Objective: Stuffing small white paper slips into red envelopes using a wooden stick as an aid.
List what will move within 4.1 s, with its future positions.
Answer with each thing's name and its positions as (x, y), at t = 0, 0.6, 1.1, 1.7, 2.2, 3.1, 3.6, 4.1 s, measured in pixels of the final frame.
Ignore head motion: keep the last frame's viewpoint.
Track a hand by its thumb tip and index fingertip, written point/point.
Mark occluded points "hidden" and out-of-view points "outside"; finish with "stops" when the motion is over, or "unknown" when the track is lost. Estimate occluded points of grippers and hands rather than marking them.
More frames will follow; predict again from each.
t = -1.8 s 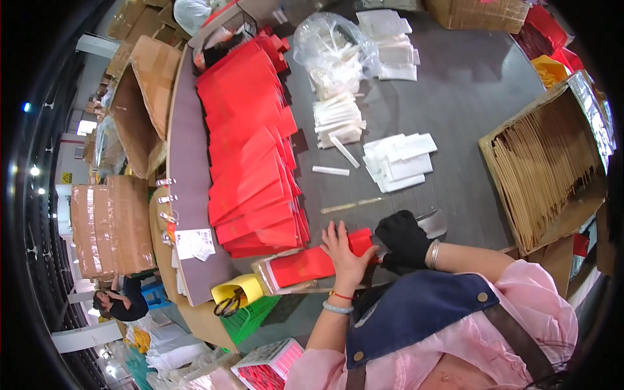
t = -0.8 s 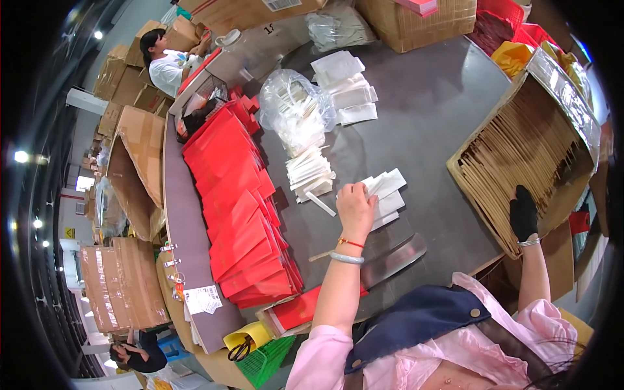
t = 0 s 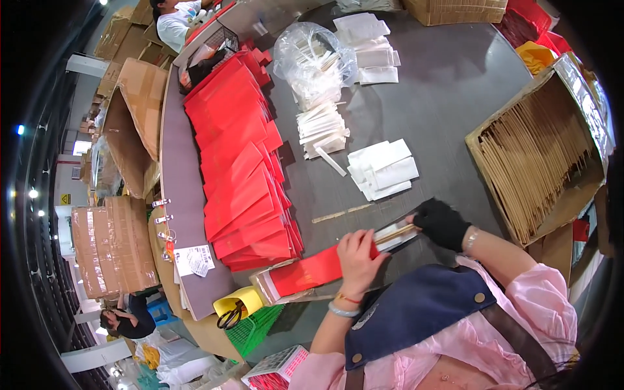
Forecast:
flat metal blade: (402, 235) (401, 228) (412, 223) (385, 241) (406, 231) (406, 231) (406, 231) (424, 222)
red envelope: (320, 269) (322, 268) (246, 237) (246, 237) hidden hidden hidden hidden
red envelope: hidden hidden (308, 273) (303, 273) (303, 273) (312, 270) (320, 270) (300, 272)
pair of wooden chopsticks: hidden hidden hidden hidden hidden (403, 215) (394, 229) hidden
thin white wrapped toothpick: (331, 162) (331, 162) (331, 162) (331, 162) (380, 155) hidden hidden hidden
folded white paper slip: hidden hidden hidden hidden (394, 153) (395, 234) (399, 234) hidden
left hand: (381, 255)/(369, 231) (383, 249)/(385, 230) (362, 245)/(325, 226) (346, 187)/(327, 183) (377, 165)/(368, 160) (371, 256)/(360, 233) (386, 250)/(376, 225) (350, 259)/(356, 245)
right hand: (418, 230)/(416, 224) (405, 245)/(396, 217) (423, 238)/(423, 207) (402, 239)/(399, 208) (518, 195)/(522, 186) (438, 218)/(434, 209) (414, 226)/(411, 218) (430, 238)/(431, 209)

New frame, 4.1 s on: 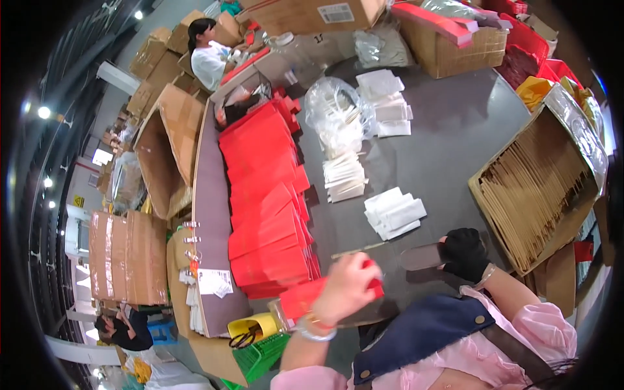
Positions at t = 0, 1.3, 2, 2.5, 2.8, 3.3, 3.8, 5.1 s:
flat metal blade: (434, 255) (447, 252) stops
red envelope: (322, 294) (267, 237) (266, 242) (266, 237) (268, 242) hidden hidden hidden
stack of red envelopes: (436, 23) (436, 23) (436, 23) (436, 23) (436, 23) (436, 23) (455, 13) (468, 268)
bunch of white paper slips: (379, 84) (386, 131) (394, 137) stops
small bunch of white paper slips: hidden (375, 82) (372, 100) (402, 171) (410, 206) stops
left hand: (367, 287)/(373, 275) (310, 258)/(271, 227) (311, 264)/(272, 232) (309, 253)/(271, 221) (310, 251)/(276, 224) (406, 235)/(396, 208) (407, 228)/(399, 208) (414, 241)/(424, 236)
right hand: (440, 272)/(442, 246) (376, 123)/(377, 109) (379, 106)/(371, 96) (411, 172)/(399, 154) (438, 200)/(432, 174) (472, 105)/(474, 96) (467, 39)/(466, 42) (459, 286)/(460, 278)

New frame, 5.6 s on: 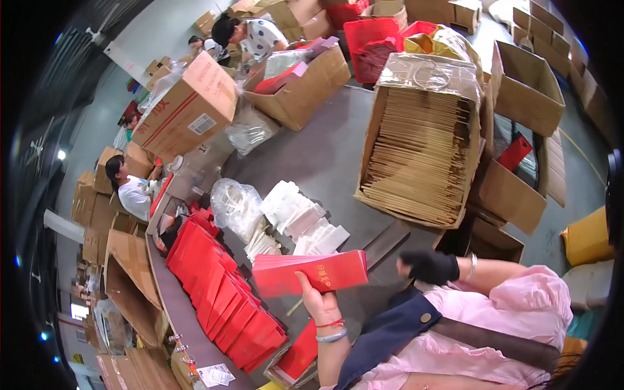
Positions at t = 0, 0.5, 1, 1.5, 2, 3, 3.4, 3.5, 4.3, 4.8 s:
flat metal blade: (382, 245) (382, 245) (382, 245) (382, 245) (382, 245) (369, 281) (350, 300) stops
stack of red envelopes: (310, 273) (300, 324) (307, 338) (304, 340) (289, 346) (285, 337) stops
left hand: (297, 270)/(307, 260) (306, 333)/(293, 320) (321, 345)/(310, 333) (315, 349)/(311, 340) (344, 339)/(316, 312) (337, 315)/(306, 316) (320, 301)/(298, 292) (294, 278)/(276, 266) (282, 287)/(279, 288) (289, 282)/(285, 285)
right hand: (402, 279)/(396, 277) (426, 261)/(422, 252) (355, 312)/(342, 301) (354, 318)/(339, 308) (342, 310)/(340, 299) (376, 284)/(352, 270) (359, 302)/(332, 284) (358, 268)/(341, 249) (446, 169)/(442, 160) (427, 170)/(424, 171)

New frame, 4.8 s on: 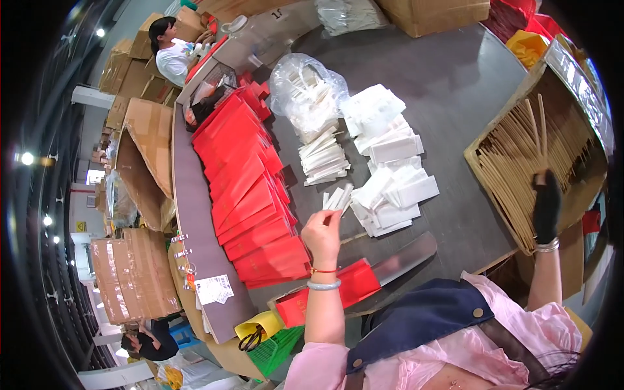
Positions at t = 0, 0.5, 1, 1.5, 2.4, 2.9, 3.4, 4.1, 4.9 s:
flat metal blade: (400, 260) (400, 260) (400, 260) (400, 260) (419, 243) (395, 263) (401, 254) stops
red envelope: (339, 288) (339, 288) (324, 299) (334, 296) (273, 278) stops
red envelope: hidden hidden hidden hidden (292, 301) (298, 299) (324, 297) stops
pair of wooden chopsticks: (539, 135) (444, 192) (412, 255) hidden hidden hidden hidden hidden hidden
folded white paper slip: hidden (367, 190) (398, 261) hidden hidden hidden hidden hidden hidden
left hand: (339, 212)/(333, 213) (365, 206)/(354, 205) (379, 289)/(368, 265) (390, 275)/(380, 249) (371, 271)/(342, 257) (372, 268)/(343, 251) (341, 211)/(338, 212) (376, 237)/(371, 231) (392, 272)/(383, 247)
right hand: (538, 179)/(533, 176) (457, 213)/(452, 211) (448, 242)/(441, 236) (390, 271)/(386, 260) (431, 258)/(426, 227) (393, 284)/(385, 254) (542, 183)/(545, 173) (551, 179)/(555, 169) (402, 263)/(401, 251)

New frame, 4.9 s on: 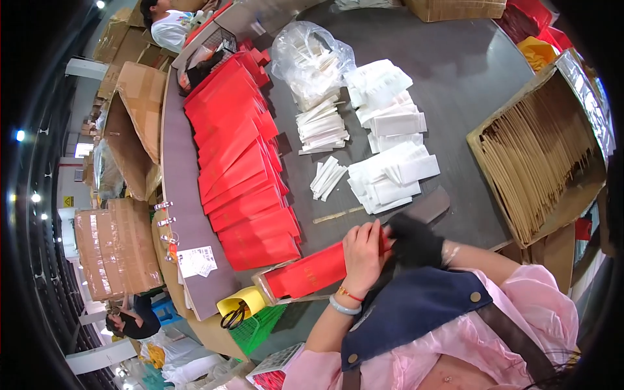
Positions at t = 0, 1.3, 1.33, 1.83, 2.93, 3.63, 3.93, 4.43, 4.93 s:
flat metal blade: (423, 210) (388, 241) (385, 242) (400, 232) (400, 232) (416, 206) (416, 221) (386, 239) (404, 227)
red envelope: (325, 268) (263, 246) (263, 246) (263, 246) (263, 246) hidden hidden hidden hidden
red envelope: hidden (311, 266) (308, 269) (308, 269) (316, 269) (274, 245) (262, 251) stops
red envelope: hidden hidden hidden hidden hidden (332, 262) (306, 270) stops
left hand: (385, 251)/(379, 223) (363, 239)/(336, 220) (359, 231)/(335, 214) (357, 188)/(354, 187) (381, 260)/(367, 232) (331, 242)/(336, 229) (366, 249)/(333, 231) (349, 219)/(330, 205) (392, 179)/(388, 172)
right hand: (397, 242)/(396, 230) (388, 258)/(383, 227) (392, 256)/(386, 223) (535, 191)/(539, 181) (422, 230)/(416, 224) (423, 231)/(420, 200) (425, 237)/(421, 206) (399, 245)/(394, 215) (526, 191)/(529, 183)

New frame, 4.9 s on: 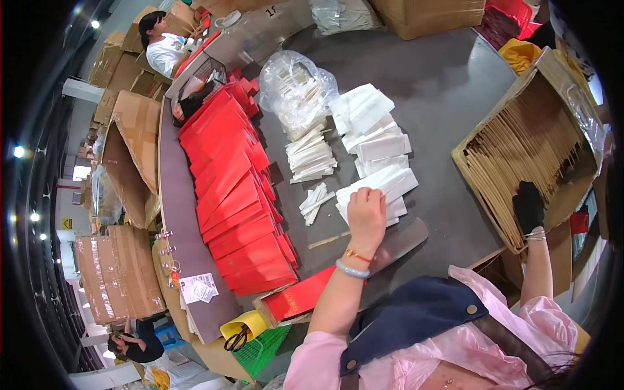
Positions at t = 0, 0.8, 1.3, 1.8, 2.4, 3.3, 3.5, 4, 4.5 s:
flat metal blade: (396, 245) (396, 245) (396, 245) (396, 245) (414, 218) (389, 252) stops
red envelope: (311, 291) (311, 291) (308, 293) (315, 293) (258, 269) (263, 277) stops
pair of wooden chopsticks: hidden hidden (457, 187) (389, 244) hidden hidden hidden hidden hidden
folded white paper slip: hidden (392, 242) (385, 254) (385, 253) hidden hidden hidden hidden hidden
left hand: (381, 201)/(376, 195) (378, 252)/(371, 248) (369, 270)/(362, 257) (375, 275)/(362, 250) (304, 260)/(307, 249) (342, 242)/(321, 227) (315, 215)/(311, 211) (350, 215)/(347, 211) (372, 209)/(367, 196)
right hand: (517, 196)/(519, 188) (514, 204)/(516, 197) (494, 201)/(491, 190) (413, 233)/(413, 231) (416, 243)/(416, 214) (409, 243)/(404, 208) (513, 143)/(522, 124) (520, 147)/(530, 136) (520, 190)/(527, 178)

